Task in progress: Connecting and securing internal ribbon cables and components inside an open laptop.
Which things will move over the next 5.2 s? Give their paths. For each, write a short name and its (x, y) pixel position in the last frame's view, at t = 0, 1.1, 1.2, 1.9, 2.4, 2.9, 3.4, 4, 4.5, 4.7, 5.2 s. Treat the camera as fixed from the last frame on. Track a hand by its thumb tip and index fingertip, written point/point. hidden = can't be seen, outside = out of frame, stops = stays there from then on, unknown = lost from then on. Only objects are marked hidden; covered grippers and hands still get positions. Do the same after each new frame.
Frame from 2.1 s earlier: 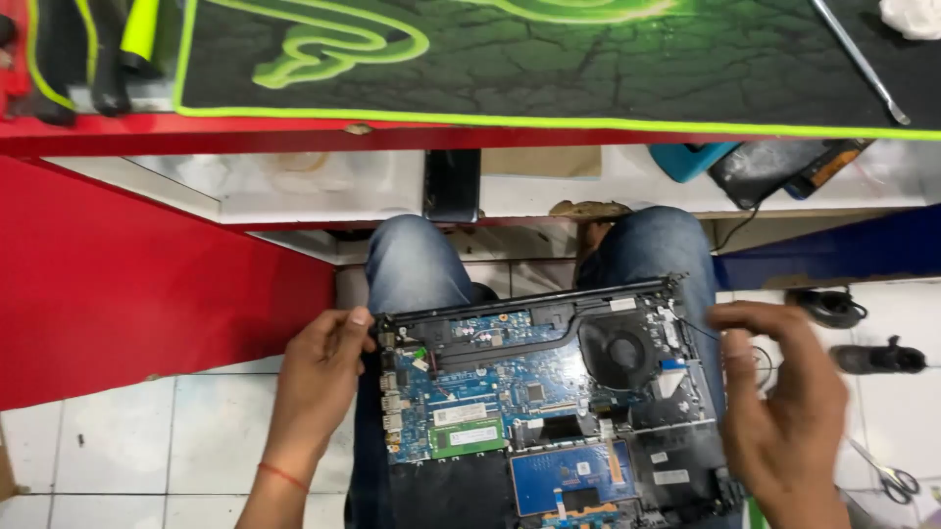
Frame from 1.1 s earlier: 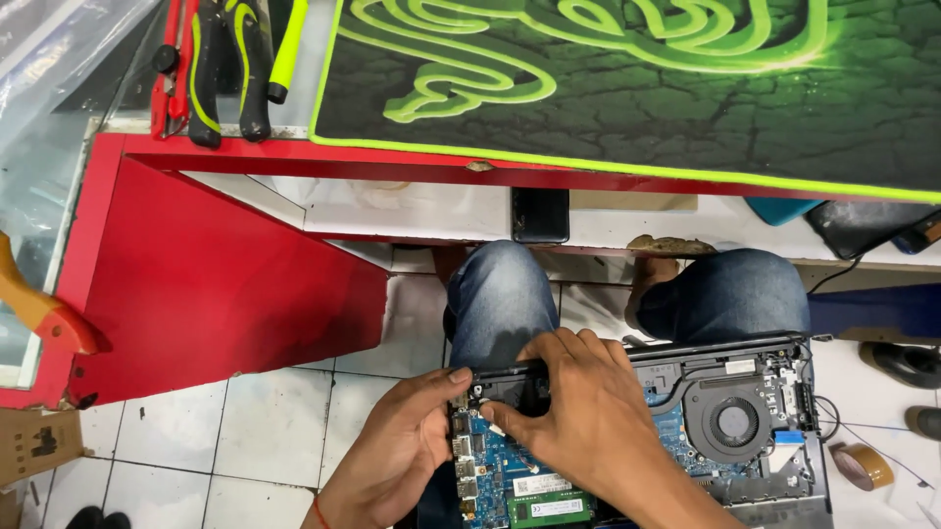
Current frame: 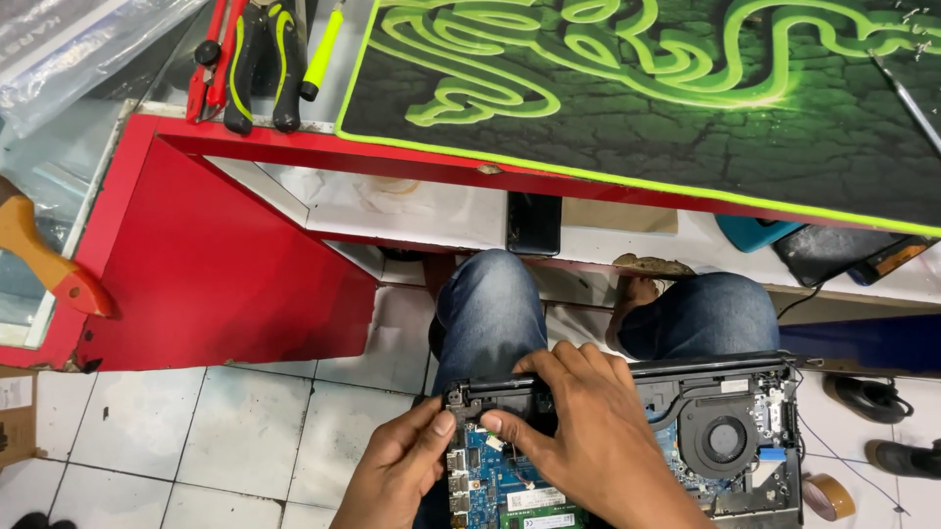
open laptop with exposed motherboard: (626, 473) (614, 417) (610, 415) (615, 435) (613, 437) (657, 428) (667, 418) (668, 413) (682, 409) stops
right hand: (484, 415)/(516, 373) (461, 387)/(498, 365) (462, 387)/(499, 364) (487, 397)/(522, 357) (850, 409)/(832, 415) (810, 346)/(752, 352) (777, 373)/(752, 353) (776, 373)/(755, 353) (791, 361)/(770, 337) (773, 366)/(759, 345) (773, 368)/(749, 348)

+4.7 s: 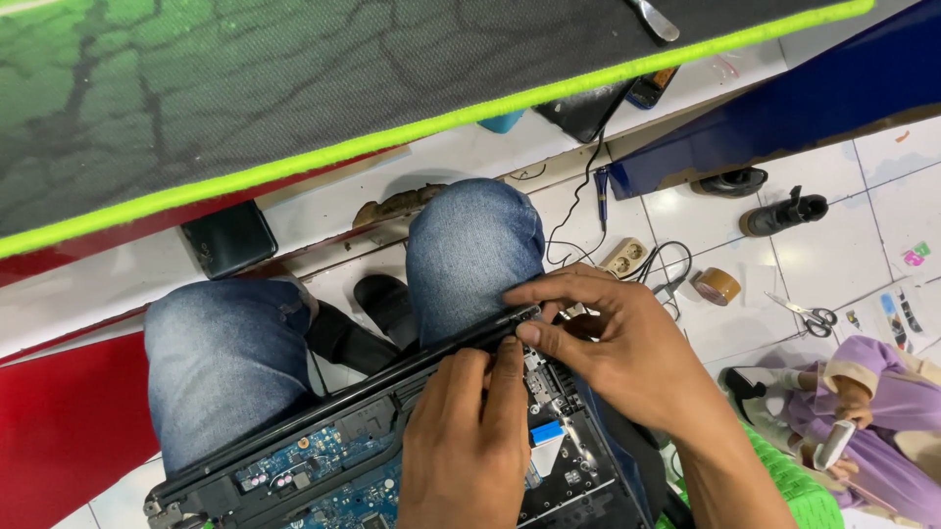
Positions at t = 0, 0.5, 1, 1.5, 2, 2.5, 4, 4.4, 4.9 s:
left hand: (507, 367)/(510, 344) (506, 370)/(506, 360) (509, 369)/(513, 360) (495, 371)/(487, 365) (492, 357)/(487, 359) (497, 361)/(491, 364) (518, 401)/(511, 394) (517, 345)/(534, 327) (522, 312)/(534, 332)
right hand: (520, 330)/(505, 301) (522, 332)/(498, 307) (523, 333)/(502, 307) (516, 336)/(504, 315) (519, 342)/(510, 319) (514, 343)/(506, 323) (532, 368)/(497, 313) (528, 369)/(529, 322) (523, 361)/(531, 323)

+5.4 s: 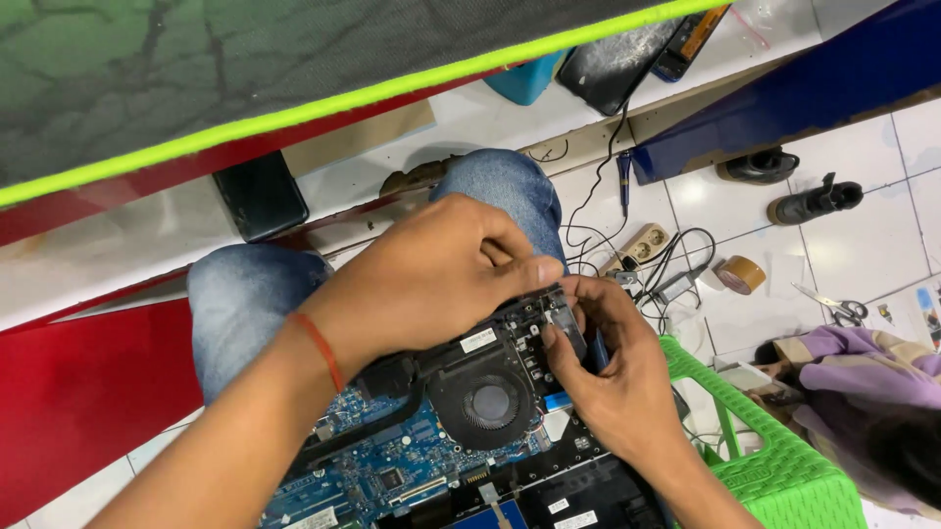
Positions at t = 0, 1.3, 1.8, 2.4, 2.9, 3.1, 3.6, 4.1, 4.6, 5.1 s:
open laptop with exposed motherboard: (412, 463) (391, 492) (396, 476) (398, 471) (388, 480) stops
left hand: (564, 272)/(541, 291) (553, 336)/(492, 362) (489, 346)/(481, 314) (562, 398)/(534, 427) (472, 375)/(472, 361) (498, 396)/(497, 385) (509, 399)/(504, 389) (502, 389)/(495, 411) (505, 387)/(500, 397) (509, 377)/(500, 379)
right hand: (549, 330)/(554, 298) (541, 365)/(547, 324) (553, 392)/(567, 355) (580, 448)/(588, 439) (575, 362)/(579, 350) (565, 355)/(574, 345) (558, 383)/(564, 373) (542, 402)/(537, 374) (559, 389)/(528, 329) (569, 369)/(548, 311)

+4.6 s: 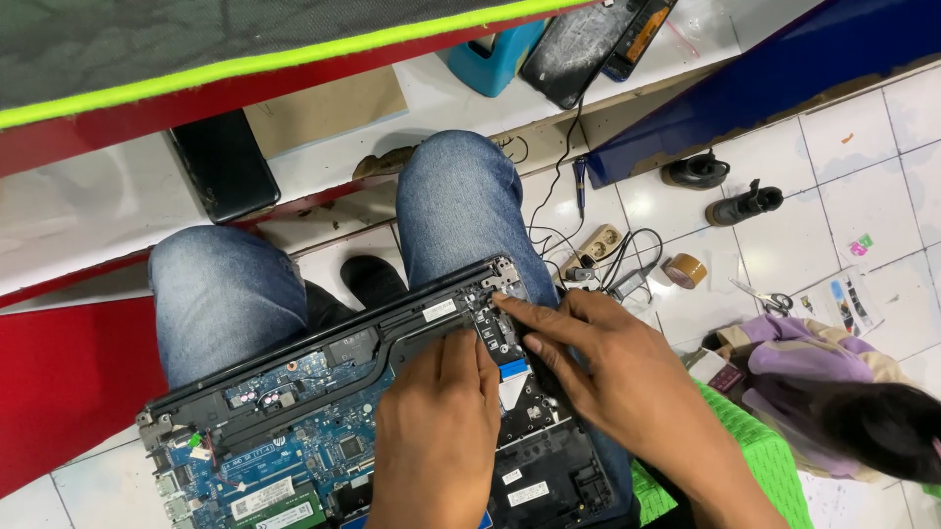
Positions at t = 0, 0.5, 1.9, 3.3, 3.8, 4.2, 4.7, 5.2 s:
left hand: (480, 352)/(476, 362) (485, 341)/(476, 342) (513, 365)/(499, 352) (478, 325)/(468, 326) (463, 334)/(471, 338) (474, 342)/(480, 339) (508, 385)/(503, 347) (478, 366)/(467, 369)
right hand: (532, 348)/(502, 295) (541, 327)/(520, 276) (505, 305)/(506, 257) stops

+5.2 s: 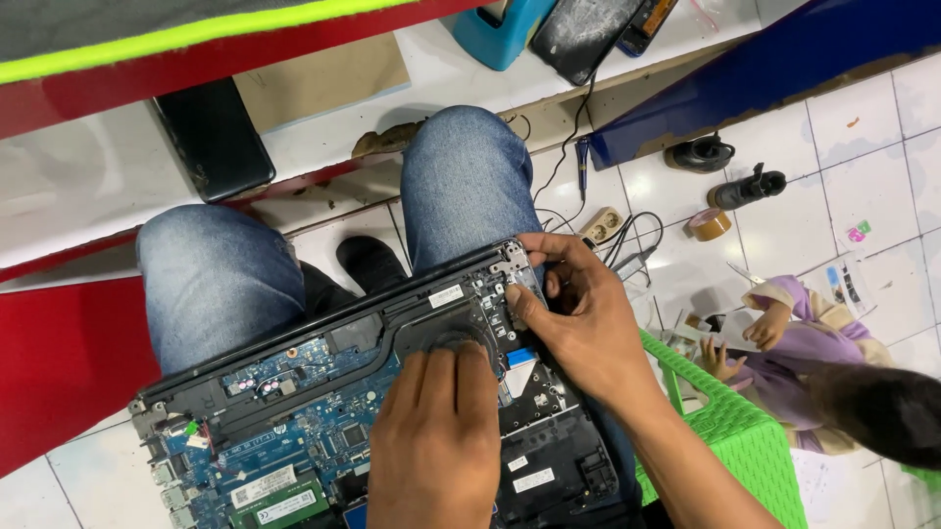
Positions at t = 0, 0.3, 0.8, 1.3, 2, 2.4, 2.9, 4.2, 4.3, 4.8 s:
open laptop with exposed motherboard: (376, 435) (380, 437) (381, 437) (379, 435) (382, 428) (383, 420) (387, 412) (384, 420) stops
left hand: (485, 357)/(474, 360) (491, 339)/(483, 328) (488, 335)/(488, 334) (470, 353)/(474, 382) (462, 333)/(459, 347) (476, 315)/(469, 313) (480, 288)/(471, 300) (502, 333)/(498, 319) (505, 344)/(499, 327) (527, 350)/(514, 341)

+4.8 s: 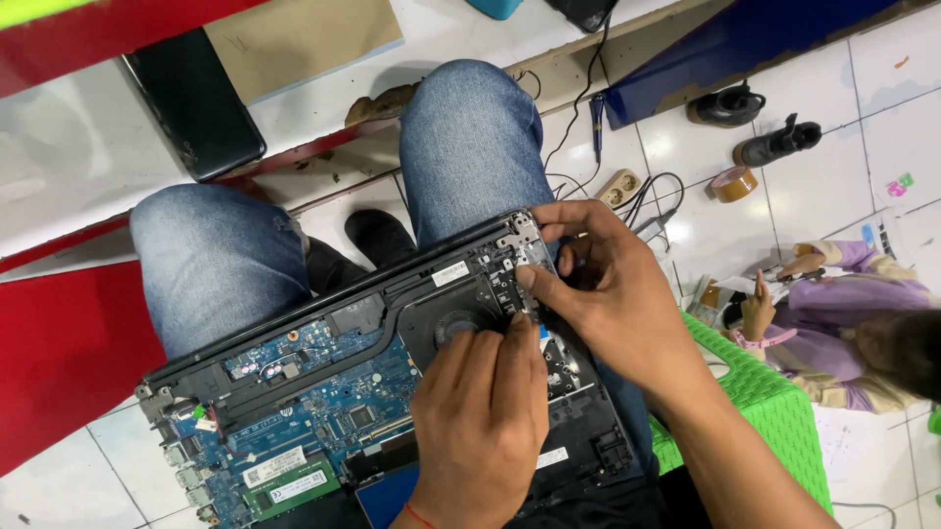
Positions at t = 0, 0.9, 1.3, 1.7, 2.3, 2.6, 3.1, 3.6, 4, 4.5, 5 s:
open laptop with exposed motherboard: (385, 414) (368, 423) (370, 428) (373, 424) (373, 420) (374, 421) (374, 422) (368, 426) (366, 428) (361, 429) (360, 434)
left hand: (540, 336)/(526, 325) (533, 380)/(517, 353) (506, 369)/(496, 335) (502, 371)/(505, 321) (513, 369)/(510, 340) (516, 372)/(516, 342) (493, 384)/(517, 322) (489, 380)/(495, 337) (485, 378)/(492, 342) (473, 378)/(478, 345) (508, 386)/(501, 381)
right hand: (526, 269)/(534, 219) (542, 318)/(533, 309) (513, 330)/(511, 312) (527, 339)/(522, 323) (534, 350)/(533, 339) (554, 347)/(547, 341) (563, 331)/(558, 325) (562, 331)/(550, 320) (536, 345)/(527, 329) (516, 367)/(486, 318) (525, 378)/(490, 305)

